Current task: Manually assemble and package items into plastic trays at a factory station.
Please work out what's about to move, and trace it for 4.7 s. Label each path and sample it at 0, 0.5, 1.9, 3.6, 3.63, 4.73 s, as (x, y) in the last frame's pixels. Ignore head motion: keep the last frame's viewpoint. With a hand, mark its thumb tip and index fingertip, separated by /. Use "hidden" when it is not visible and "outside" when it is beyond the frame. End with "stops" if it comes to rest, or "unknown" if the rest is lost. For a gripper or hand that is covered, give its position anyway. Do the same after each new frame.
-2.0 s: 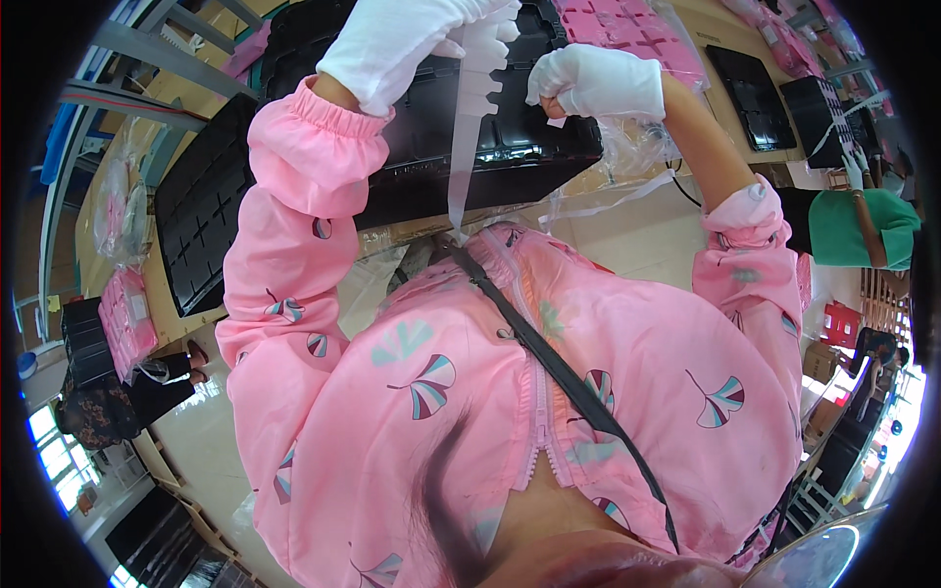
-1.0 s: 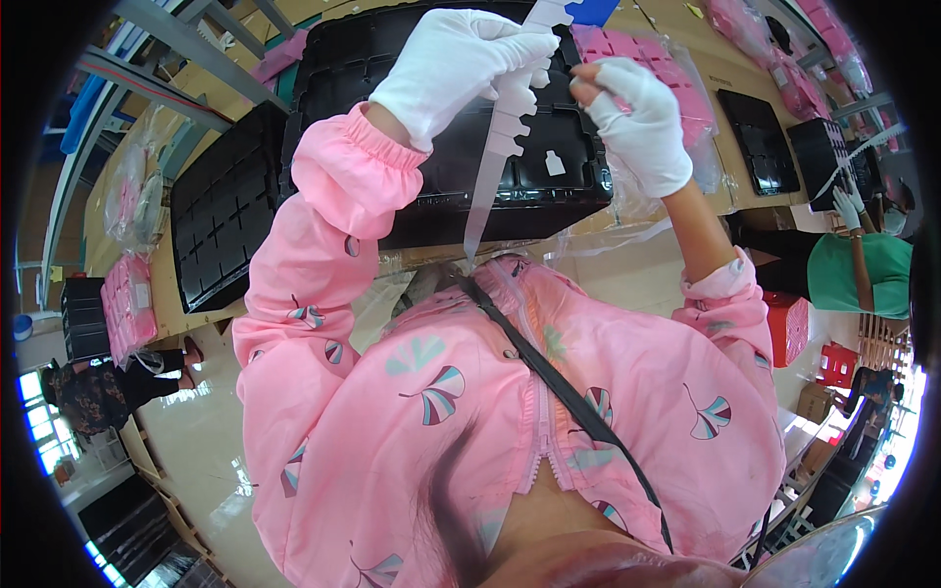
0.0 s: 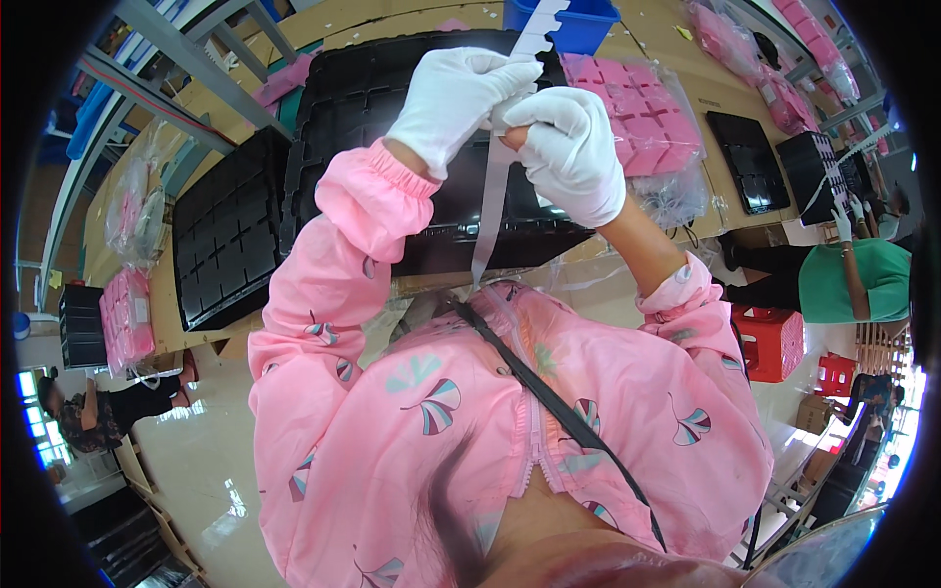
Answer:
long white sticker backing strip: (500, 147) (447, 108) (442, 102) (473, 133) (473, 134) (548, 133)
left hand: (540, 69)/(532, 78) (465, 58)/(467, 69) (456, 69)/(461, 77) (493, 63)/(490, 69) (493, 64)/(490, 70) (519, 172)/(526, 168)
right hand: (518, 135)/(525, 134) (526, 56)/(527, 58) (532, 45)/(531, 47) (485, 115)/(491, 107) (486, 115)/(491, 109) (339, 204)/(342, 208)

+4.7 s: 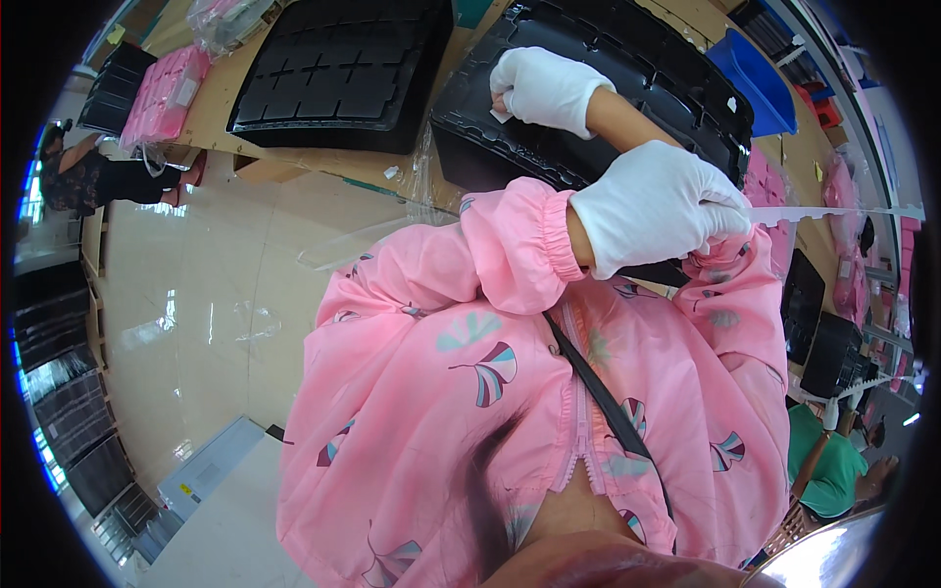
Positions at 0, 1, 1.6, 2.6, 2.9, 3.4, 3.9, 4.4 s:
long white sticker backing strip: (767, 216) (755, 197) (759, 200) (739, 194) (778, 171) (673, 239) stops
small white sticker: hidden hidden hidden hidden (745, 121) outside outside outside
left hand: (736, 226)/(731, 222) (754, 155)/(747, 146) (755, 162)/(741, 154) (745, 142)/(735, 139) (742, 166)/(735, 165) (605, 190)/(610, 163) (573, 184)/(579, 166) (554, 176)/(566, 154)
right hand: (513, 104)/(510, 109) (715, 180)/(739, 169) (715, 184)/(722, 189) (715, 184)/(724, 184) (753, 125)/(751, 118) outside outside outside

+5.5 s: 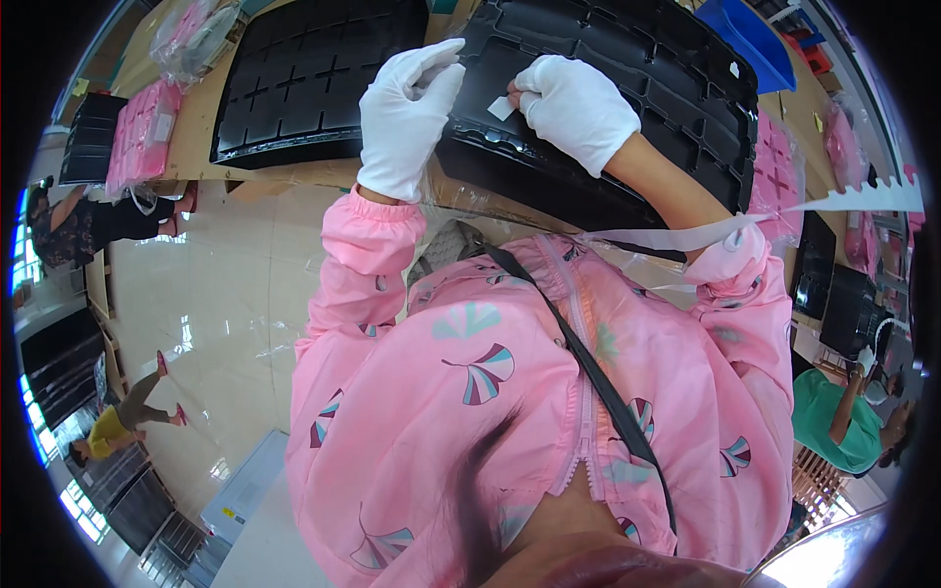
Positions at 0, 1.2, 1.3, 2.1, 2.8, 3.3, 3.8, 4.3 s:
right hand: (519, 97)/(521, 95) (526, 103)/(528, 99) (528, 102)/(528, 97) (531, 105)/(528, 103) (517, 112)/(523, 114) (521, 103)/(518, 100) (714, 200)/(714, 191) (704, 216)/(701, 214)

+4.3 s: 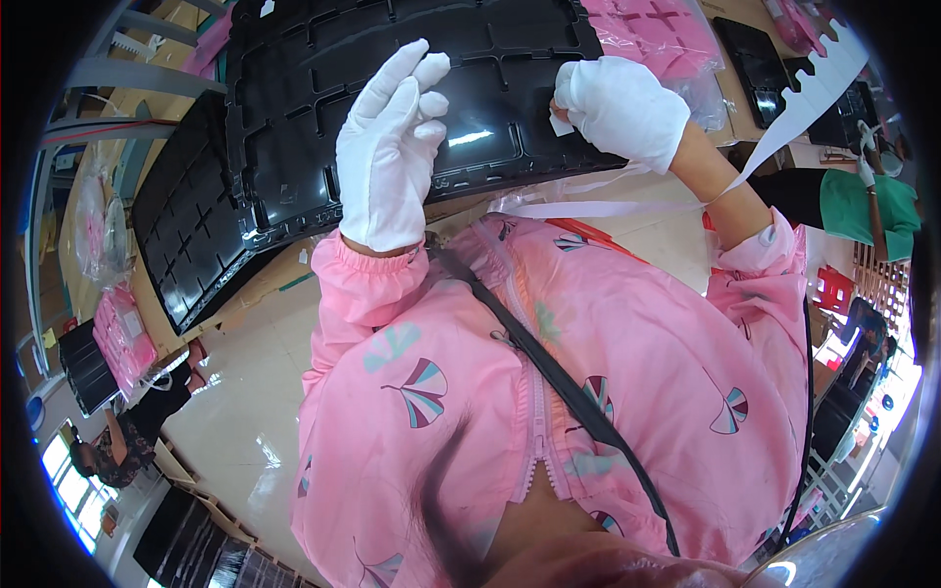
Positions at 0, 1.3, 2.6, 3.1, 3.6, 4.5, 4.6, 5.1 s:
small white sticker: (560, 123) (447, 94) hidden hidden hidden hidden hidden hidden
left hand: (411, 88)/(413, 47) (423, 55)/(450, 37) (396, 67)/(400, 41) (395, 67)/(396, 43) (388, 40)/(424, 24) (311, 102)/(341, 73) (310, 99)/(343, 70) (300, 98)/(333, 74)
right hand: (571, 112)/(569, 111) (488, 75)/(477, 67) outside outside (431, 47)/(422, 45) (274, 8)/outside (275, 7)/outside (289, 1)/(293, 4)

